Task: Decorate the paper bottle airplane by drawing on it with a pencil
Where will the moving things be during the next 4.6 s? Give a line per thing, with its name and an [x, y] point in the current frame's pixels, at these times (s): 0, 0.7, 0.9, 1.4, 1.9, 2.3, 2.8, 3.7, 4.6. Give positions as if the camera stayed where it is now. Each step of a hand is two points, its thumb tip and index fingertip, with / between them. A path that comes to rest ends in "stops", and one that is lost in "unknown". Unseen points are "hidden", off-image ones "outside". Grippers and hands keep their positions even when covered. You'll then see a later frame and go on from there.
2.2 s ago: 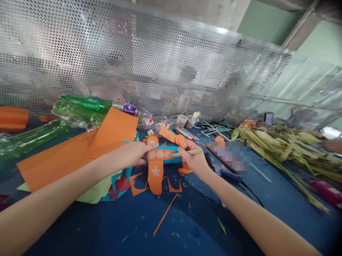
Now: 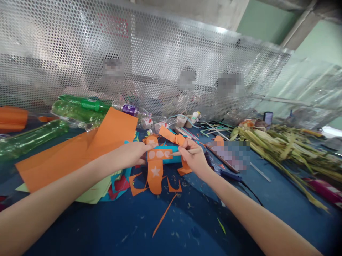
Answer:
blue and orange paper bottle airplane: [163, 155] [163, 155] [163, 155] [163, 155] [163, 155] [163, 156] [161, 154] [157, 150] [156, 149]
pale pencil: [186, 152] [185, 153] [184, 153] [184, 153] [190, 150] [209, 139] [199, 140] [197, 143] [191, 141]
left hand: [144, 161]/[158, 147] [144, 161]/[158, 146] [144, 162]/[158, 147] [144, 162]/[158, 149] [144, 161]/[157, 147] [145, 158]/[158, 138] unknown
right hand: [180, 147]/[187, 152] [179, 147]/[186, 153] [178, 148]/[186, 153] [178, 148]/[186, 153] [183, 143]/[189, 151] [203, 130]/[203, 131] [194, 133]/[193, 137] [191, 134]/[188, 139] [190, 136]/[187, 139]

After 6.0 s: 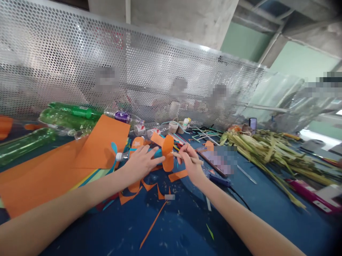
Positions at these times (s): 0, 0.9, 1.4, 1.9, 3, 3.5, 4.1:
pale pencil: [187, 158] [183, 161] [180, 161] [179, 160] [182, 162] [180, 163] [181, 160]
right hand: [179, 152]/[182, 156] [177, 155]/[181, 159] [173, 156]/[177, 160] [173, 155]/[177, 160] [175, 156]/[180, 162] [173, 157]/[178, 163] [174, 154]/[178, 159]

